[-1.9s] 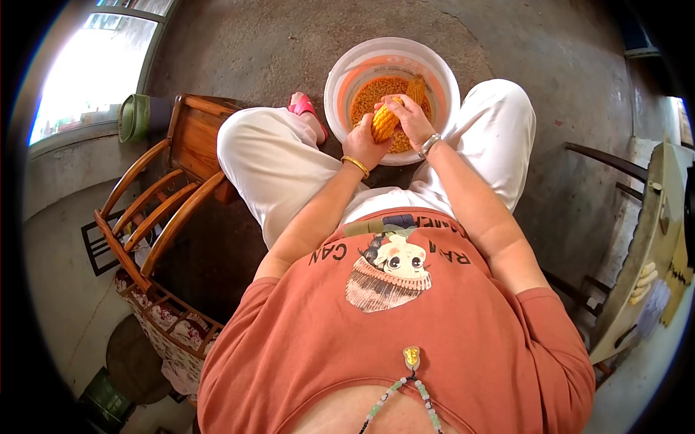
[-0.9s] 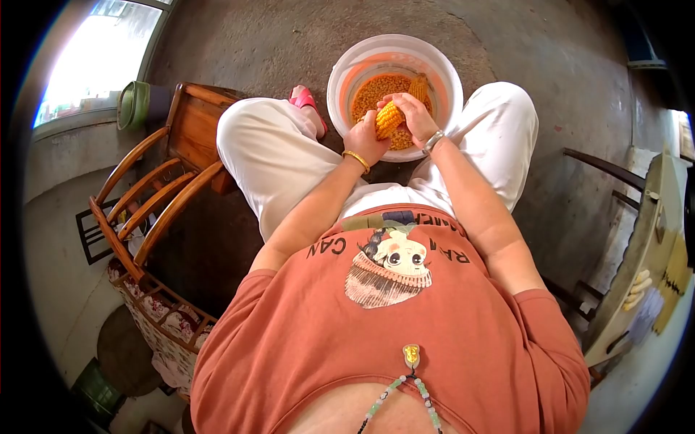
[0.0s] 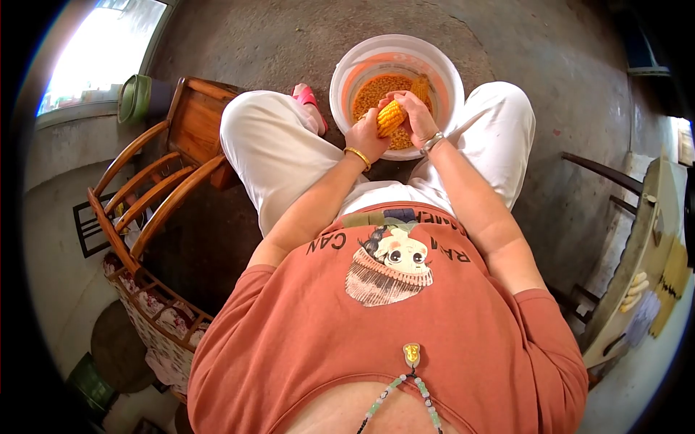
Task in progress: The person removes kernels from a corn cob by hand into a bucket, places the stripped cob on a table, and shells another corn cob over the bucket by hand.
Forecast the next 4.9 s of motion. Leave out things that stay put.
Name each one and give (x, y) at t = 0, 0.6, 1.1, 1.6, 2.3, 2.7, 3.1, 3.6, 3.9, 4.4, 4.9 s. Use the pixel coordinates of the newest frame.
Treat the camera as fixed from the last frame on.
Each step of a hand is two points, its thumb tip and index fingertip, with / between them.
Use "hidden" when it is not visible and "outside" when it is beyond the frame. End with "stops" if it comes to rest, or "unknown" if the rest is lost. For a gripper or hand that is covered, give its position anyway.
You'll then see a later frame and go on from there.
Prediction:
right hand: (397, 98)/(389, 95) (397, 99)/(389, 94) (400, 100)/(389, 93) (396, 96)/(389, 94) (398, 100)/(394, 93) (401, 95)/(393, 87) (400, 94)/(392, 96) (398, 91)/(391, 94) (398, 93)/(390, 98) (408, 84)/(387, 95) (397, 98)/(383, 93)

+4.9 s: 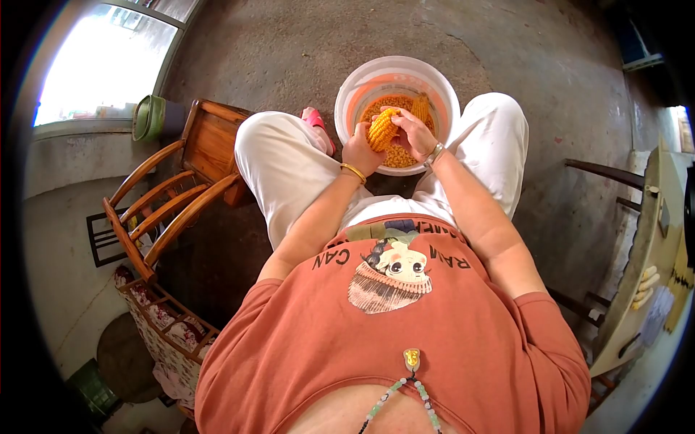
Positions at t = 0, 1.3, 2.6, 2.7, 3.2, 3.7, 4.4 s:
right hand: (395, 115)/(383, 112) (397, 110)/(383, 111) (391, 113)/(381, 112) (385, 121)/(380, 119) (392, 113)/(389, 121) stops

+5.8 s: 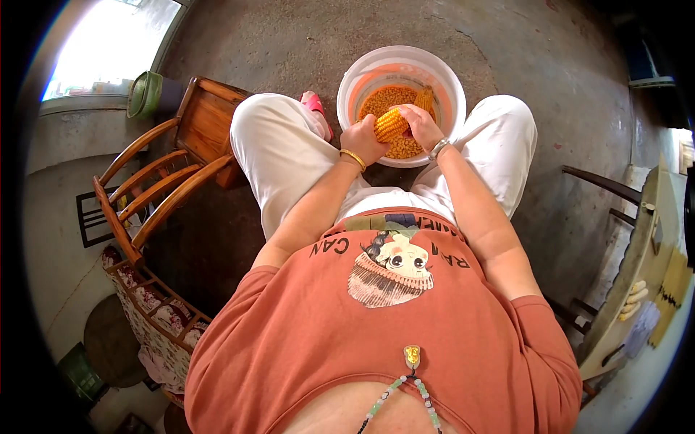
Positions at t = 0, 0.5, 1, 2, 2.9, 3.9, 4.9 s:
right hand: (401, 107)/(392, 111) (405, 111)/(396, 114) (408, 99)/(395, 115) (405, 110)/(397, 124) (401, 104)/(393, 113) (406, 100)/(401, 110) (403, 103)/(403, 113)

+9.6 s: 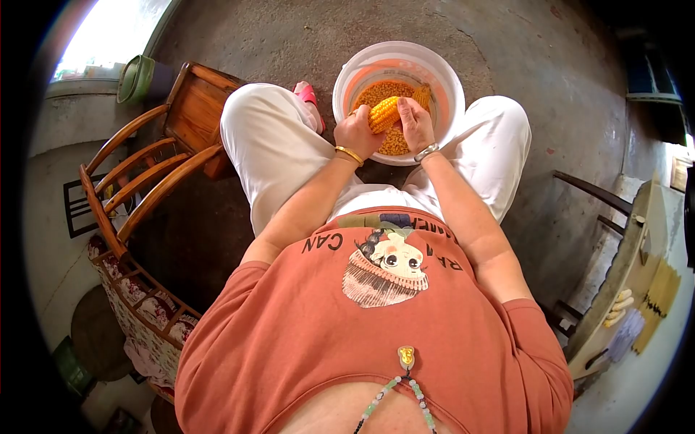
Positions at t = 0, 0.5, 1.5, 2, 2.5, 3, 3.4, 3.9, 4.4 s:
left hand: (383, 130)/(371, 111) (384, 130)/(371, 109) (383, 136)/(370, 119) (386, 139)/(373, 123) (386, 140)/(373, 123) (382, 141)/(369, 125) (379, 141)/(367, 125) (383, 142)/(370, 127) (382, 134)/(373, 115)

